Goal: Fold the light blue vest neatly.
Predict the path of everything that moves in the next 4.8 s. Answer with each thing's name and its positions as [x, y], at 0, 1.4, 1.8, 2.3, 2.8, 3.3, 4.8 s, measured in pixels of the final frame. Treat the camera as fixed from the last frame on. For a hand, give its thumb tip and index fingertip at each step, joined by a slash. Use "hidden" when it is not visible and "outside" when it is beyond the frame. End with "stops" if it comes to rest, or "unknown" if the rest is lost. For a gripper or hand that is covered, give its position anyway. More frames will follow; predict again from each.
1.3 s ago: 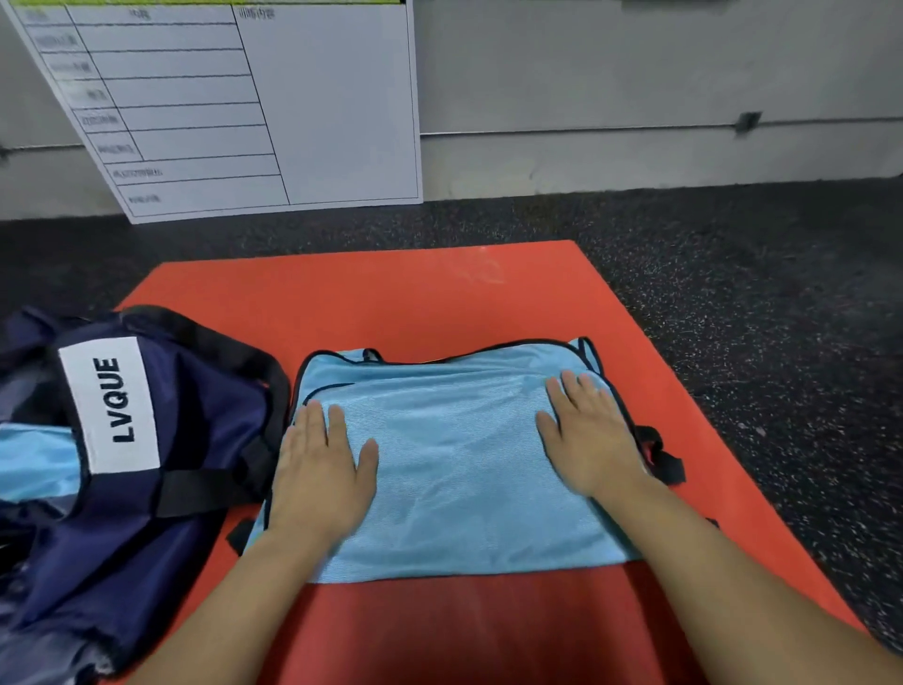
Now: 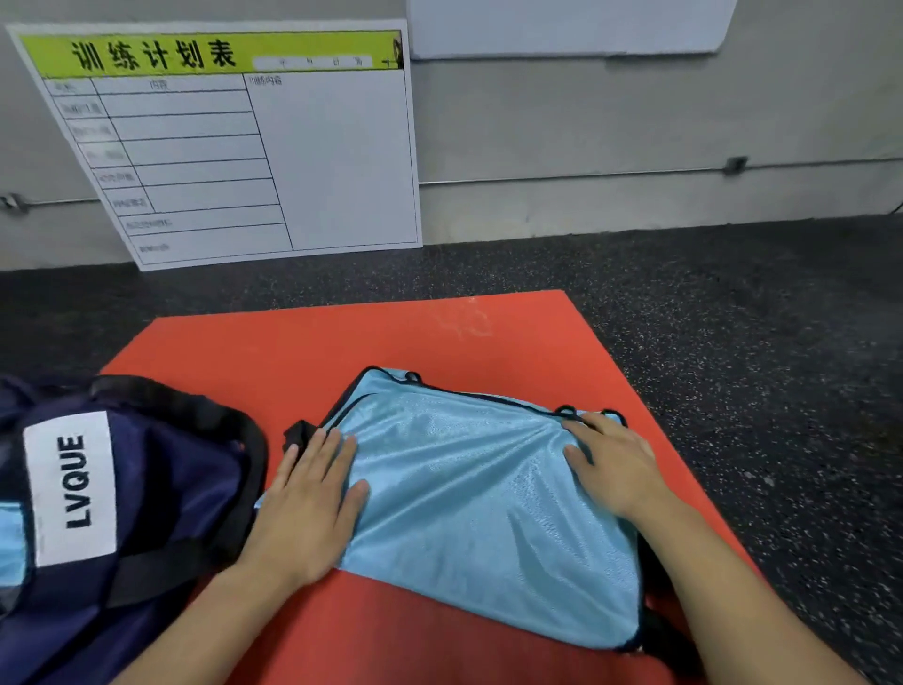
light blue vest with black trim: [473, 501] [441, 461] [443, 458] [448, 460] [447, 465] [440, 457] [403, 614]
left hand: [361, 482]/[349, 442] [364, 372]/[349, 352] [415, 428]/[397, 393] [370, 605]/[386, 519] [335, 618]/[355, 555] [340, 578]/[357, 557] [269, 650]/[298, 666]
right hand: [569, 443]/[563, 418] [486, 489]/[479, 443] [460, 502]/[452, 461] [456, 557]/[448, 496] [576, 582]/[557, 515] [558, 528]/[554, 520] [617, 582]/[560, 611]

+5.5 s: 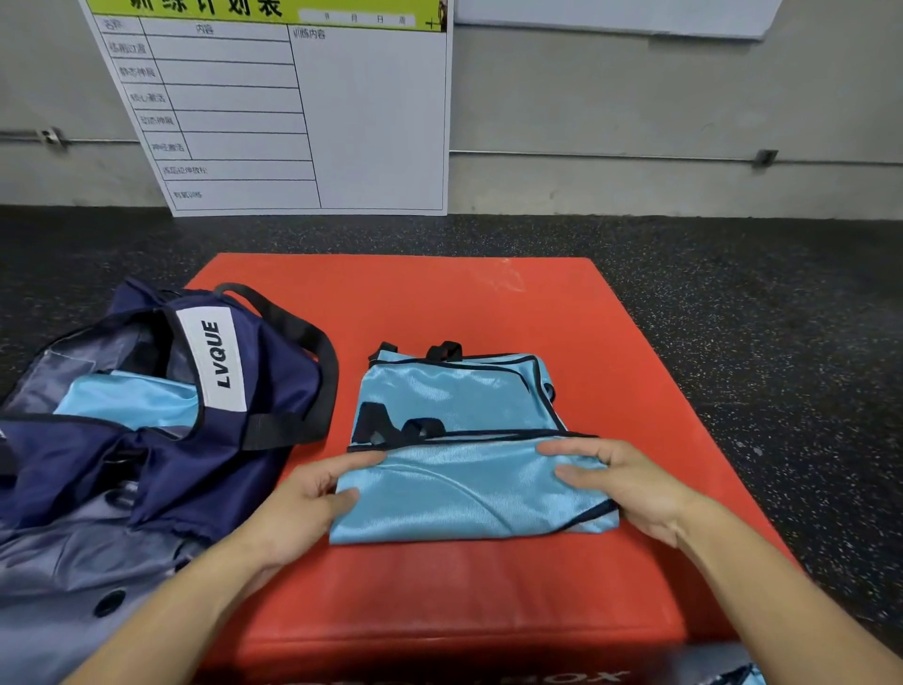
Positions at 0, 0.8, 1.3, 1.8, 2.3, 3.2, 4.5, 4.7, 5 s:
light blue vest with black trim: [468, 452] [475, 502] [474, 482] [482, 461] [477, 459] [479, 464] [482, 466] [484, 466] [479, 444]
left hand: [353, 496]/[381, 464] [344, 535]/[379, 490] [357, 461]/[396, 420] [363, 434]/[393, 395] [373, 445]/[377, 408] [432, 475]/[419, 441] [427, 467]/[412, 427] [426, 470]/[412, 433] [429, 454]/[412, 420]
right hand: [553, 477]/[538, 452] [567, 545]/[540, 499] [547, 474]/[528, 434] [553, 441]/[535, 402] [554, 405]/[554, 374] [462, 450]/[469, 413] [444, 411]/[424, 394] [441, 423]/[421, 416] [465, 403]/[456, 372]

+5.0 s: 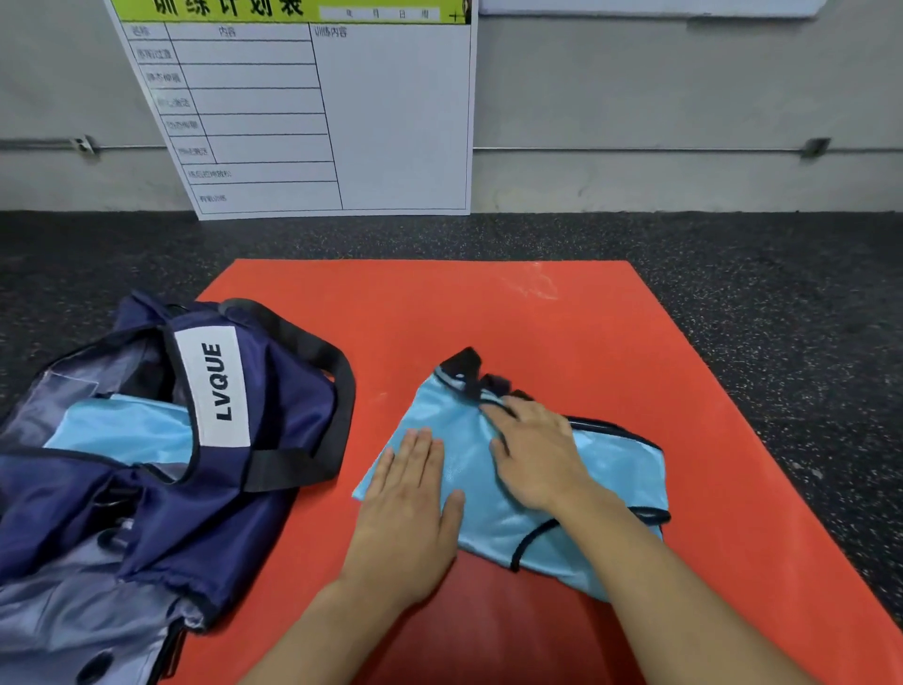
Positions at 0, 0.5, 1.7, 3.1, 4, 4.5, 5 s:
light blue vest with black trim: [511, 480] [533, 476] [512, 507] [504, 477] [496, 455] stops
left hand: [454, 494]/[435, 451] [467, 485]/[445, 436] [483, 494]/[475, 434] [435, 465]/[428, 425] [424, 501]/[441, 442] [419, 496]/[439, 450] [432, 516]/[446, 501]
right hand: [494, 432]/[484, 395] [585, 454]/[581, 415] [588, 617]/[555, 527] [595, 523]/[571, 442] [553, 498]/[557, 499] [567, 487]/[547, 510] [561, 523]/[533, 507]

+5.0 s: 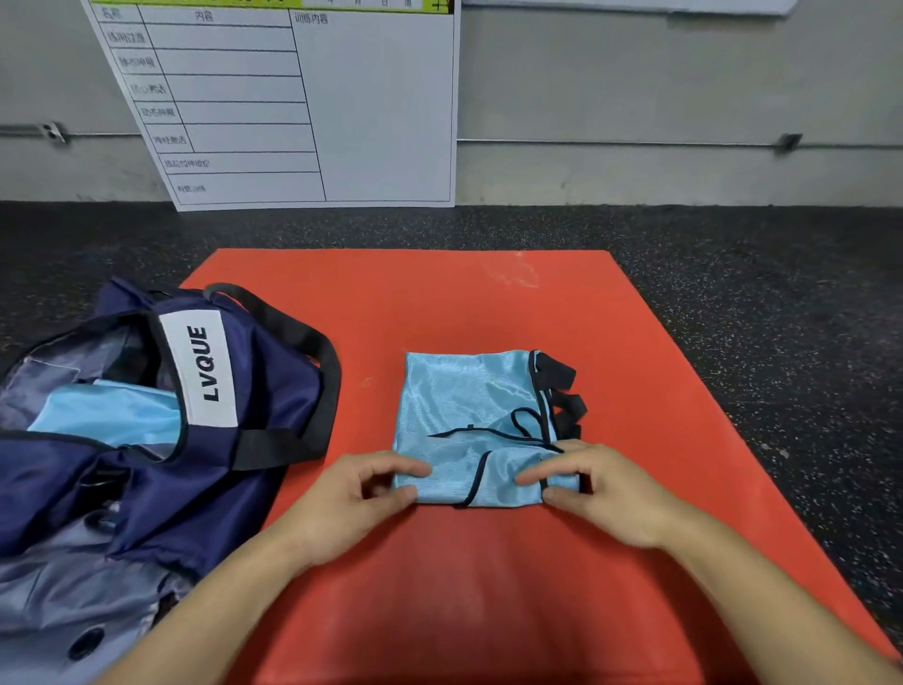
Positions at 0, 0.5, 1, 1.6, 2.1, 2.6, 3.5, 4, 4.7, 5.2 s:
light blue vest with black trim: [480, 431] [477, 415] [483, 486] [487, 479] [480, 471] [477, 471] [485, 466] [492, 425] [484, 417] [484, 431]
left hand: [419, 488]/[432, 473] [416, 458]/[433, 433] [410, 511]/[425, 477] [420, 468]/[430, 428] [397, 465]/[413, 412] [425, 471]/[419, 435] [433, 450]/[431, 403] [440, 454]/[442, 437] [460, 510]/[456, 427] [441, 445]/[435, 383]
right hand: [542, 493]/[515, 478] [533, 454]/[510, 405] [543, 530]/[514, 472] [547, 470]/[515, 412] [526, 455]/[512, 397] [451, 458]/[467, 415] [527, 506]/[510, 480] [534, 446]/[536, 397] [525, 485]/[513, 469] [551, 428]/[527, 398]

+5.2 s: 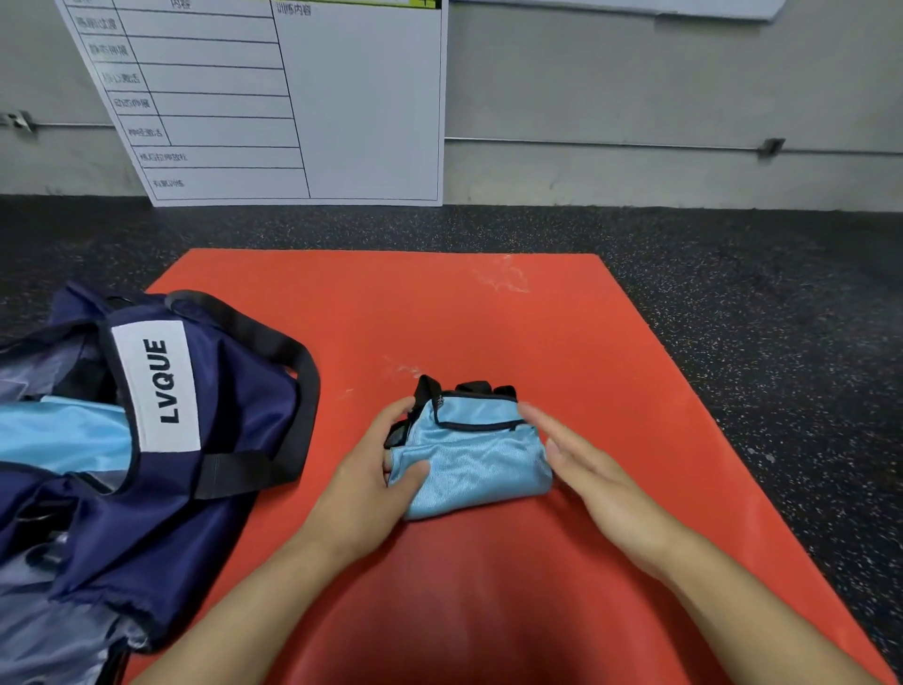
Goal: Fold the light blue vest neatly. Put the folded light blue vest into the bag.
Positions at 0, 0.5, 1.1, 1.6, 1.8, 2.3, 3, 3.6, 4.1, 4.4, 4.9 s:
light blue vest with black trim: [470, 452] [471, 451] [460, 449] [470, 455] [461, 441] [130, 429] outside [5, 467] outside stops
left hand: [424, 466]/[417, 400] [424, 484]/[442, 455] [442, 472]/[455, 452] [424, 461]/[449, 449] [412, 465]/[440, 430] [175, 467]/[193, 386] outside/[19, 400] [32, 485]/[83, 412] outside [163, 438]/[176, 335] outside
right hand: [541, 449]/[515, 416] [524, 462]/[499, 440] [471, 471]/[453, 444] [514, 474]/[498, 443] [513, 468]/[496, 423] [322, 432]/[288, 369] [110, 441]/[71, 387] [93, 504]/[123, 412] [52, 474]/[37, 397] [298, 470]/[296, 353] outside

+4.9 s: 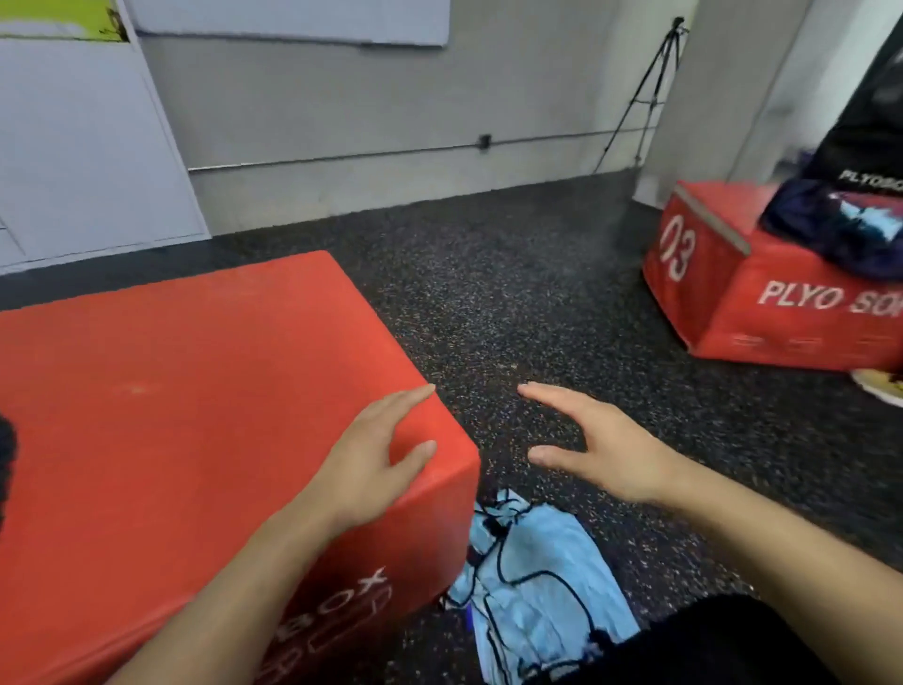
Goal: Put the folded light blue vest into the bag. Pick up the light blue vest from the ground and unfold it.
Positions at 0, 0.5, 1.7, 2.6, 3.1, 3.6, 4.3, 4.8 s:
light blue vest with black trim: [547, 586] [547, 586] [580, 601] [617, 434] [472, 275] [122, 183] outside [54, 196]
left hand: [434, 444]/[433, 390] [579, 521]/[576, 478] [573, 589]/[574, 580] [590, 364]/[613, 329] [346, 49]/outside outside outside outside
right hand: [531, 457]/[518, 387] [684, 549]/[668, 485] [672, 608]/[655, 559] [633, 425]/[617, 392] [519, 11]/outside outside outside outside

